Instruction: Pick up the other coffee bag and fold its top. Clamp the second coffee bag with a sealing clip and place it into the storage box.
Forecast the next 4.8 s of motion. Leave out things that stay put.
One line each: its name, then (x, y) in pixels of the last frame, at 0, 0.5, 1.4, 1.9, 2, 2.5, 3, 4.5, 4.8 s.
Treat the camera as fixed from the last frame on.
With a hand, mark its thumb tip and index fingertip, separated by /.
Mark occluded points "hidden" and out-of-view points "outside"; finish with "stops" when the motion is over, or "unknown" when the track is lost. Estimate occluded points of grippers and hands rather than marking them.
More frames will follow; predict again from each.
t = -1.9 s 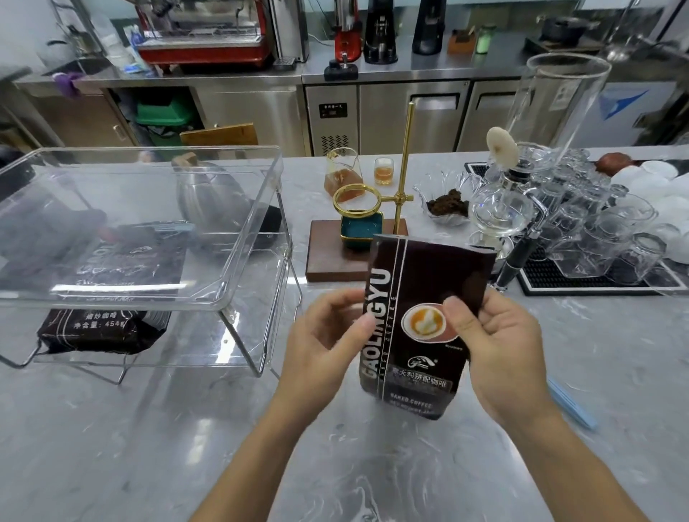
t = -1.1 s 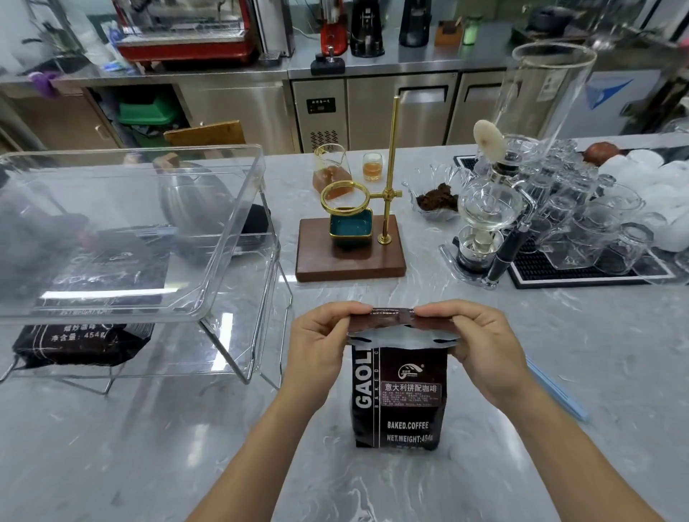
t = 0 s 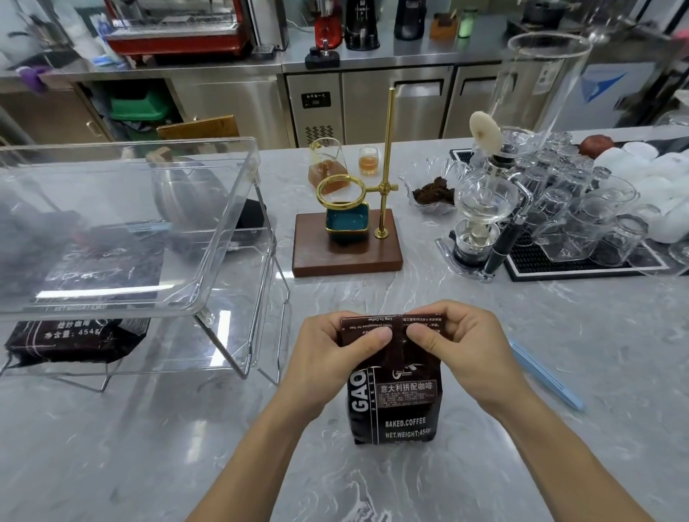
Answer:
dark brown coffee bag: (394, 381) (391, 385) (392, 393) (394, 404) (394, 403) (396, 411) (407, 408) (412, 393) (409, 394)
left hand: (390, 332)/(385, 334) (387, 341)/(383, 339) (386, 347)/(392, 341) (380, 366)/(384, 343) (373, 363)/(381, 339) (368, 369)/(376, 352) (421, 384)/(416, 367) (415, 360)/(405, 348) (412, 361)/(403, 349)
right hand: (409, 330)/(405, 321) (399, 338)/(400, 335) (387, 346)/(382, 337) (397, 365)/(406, 362) (404, 364)/(406, 362) (419, 371)/(420, 376) (430, 368)/(430, 369) (525, 376)/(530, 363) (528, 367)/(526, 364)

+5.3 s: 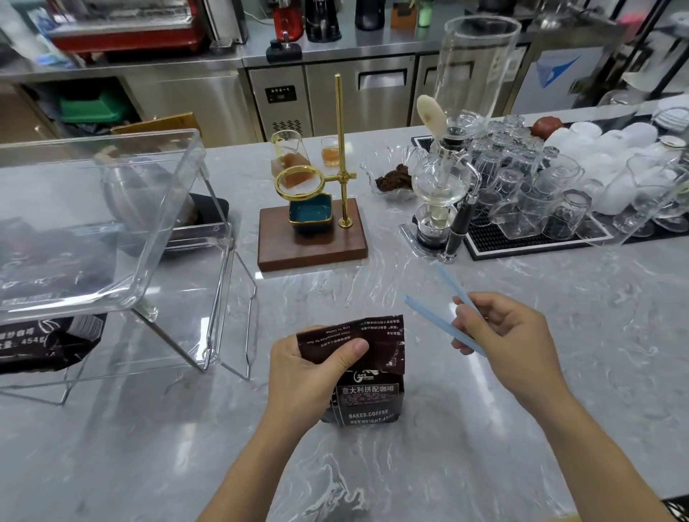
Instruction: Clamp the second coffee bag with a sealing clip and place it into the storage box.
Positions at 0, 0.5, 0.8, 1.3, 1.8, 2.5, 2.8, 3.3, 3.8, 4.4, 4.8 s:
dark brown coffee bag: (361, 375) (361, 374) (361, 378) (362, 382) (364, 379) (364, 381) (364, 383) (362, 384) (360, 384) (358, 387) (354, 390)
light blue sealing clip: (454, 316) (426, 314) (396, 329) (362, 351) (356, 359) (354, 348) (349, 340) (343, 342) (342, 346) (339, 351) (339, 357)
left hand: (366, 342)/(357, 339) (365, 343)/(358, 339) (367, 345)/(358, 339) (368, 357)/(368, 348) (366, 353)/(356, 335) (370, 352)/(360, 333) (372, 351)/(363, 331) (367, 349)/(358, 324) (367, 351)/(356, 329) (365, 370)/(351, 330) (317, 362)/(321, 346)
right hand: (459, 309)/(453, 302) (432, 301)/(408, 306) (403, 307)/(395, 338) (370, 287)/(358, 325) (376, 307)/(359, 309) (376, 369)/(361, 308) (360, 357)/(352, 307) (342, 365)/(338, 318) (342, 364)/(335, 324) (342, 363)/(349, 332) (346, 372)/(353, 342)

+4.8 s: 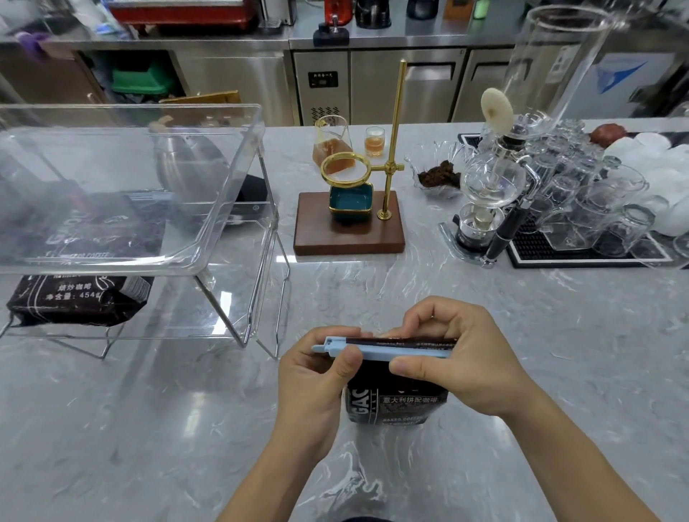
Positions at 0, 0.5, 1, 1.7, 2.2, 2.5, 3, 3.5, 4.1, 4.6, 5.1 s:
dark brown coffee bag: (397, 384) (397, 384) (395, 383) (400, 392) (406, 402) (406, 406) (401, 412) (403, 411) (405, 382) (373, 381) (194, 446)
light blue sealing clip: (389, 350) (387, 350) (390, 348) (397, 358) (402, 374) (402, 380) (400, 393) (400, 389) (403, 339) (357, 300) (177, 356)
left hand: (366, 352)/(363, 336) (366, 350)/(363, 335) (358, 336)/(358, 326) (391, 367)/(391, 344) (391, 386)/(395, 367) (391, 382)/(392, 377) (401, 404)/(390, 375) (403, 399)/(393, 374) (410, 412)/(388, 357) (359, 404)/(345, 365) (158, 483)/(171, 417)
right hand: (388, 365)/(401, 336) (387, 365)/(402, 336) (391, 365)/(403, 334) (409, 369)/(416, 351) (406, 386)/(403, 363) (404, 389)/(403, 372) (408, 407)/(407, 377) (409, 401)/(404, 378) (393, 424)/(400, 377) (381, 422)/(380, 374) (195, 505)/(207, 426)

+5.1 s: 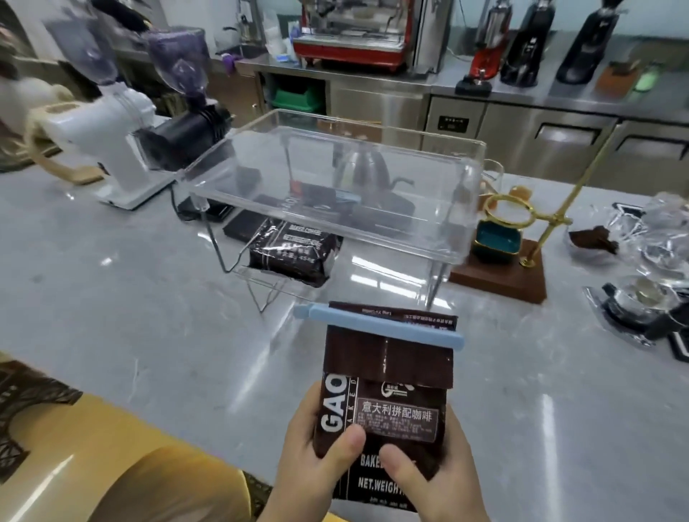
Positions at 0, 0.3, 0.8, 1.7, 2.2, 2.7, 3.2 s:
dark brown coffee bag: (384, 405) (331, 372) (335, 303) (367, 248) (377, 242) (374, 236) (378, 234)
light blue sealing clip: (382, 326) (332, 282) (343, 223) (367, 195) (378, 196) stops
left hand: (375, 420)/(362, 375) (307, 376)/(314, 351) (318, 336)/(311, 280) (356, 266)/(368, 223) (360, 277)/(382, 247) (359, 274)/(387, 249) (365, 269)/(386, 251)
right hand: (373, 455)/(391, 393) (327, 412)/(348, 355) (324, 371)/(388, 292) (364, 277)/(379, 253) (375, 261)/(379, 253) (365, 277)/(370, 243) (366, 296)/(377, 248)

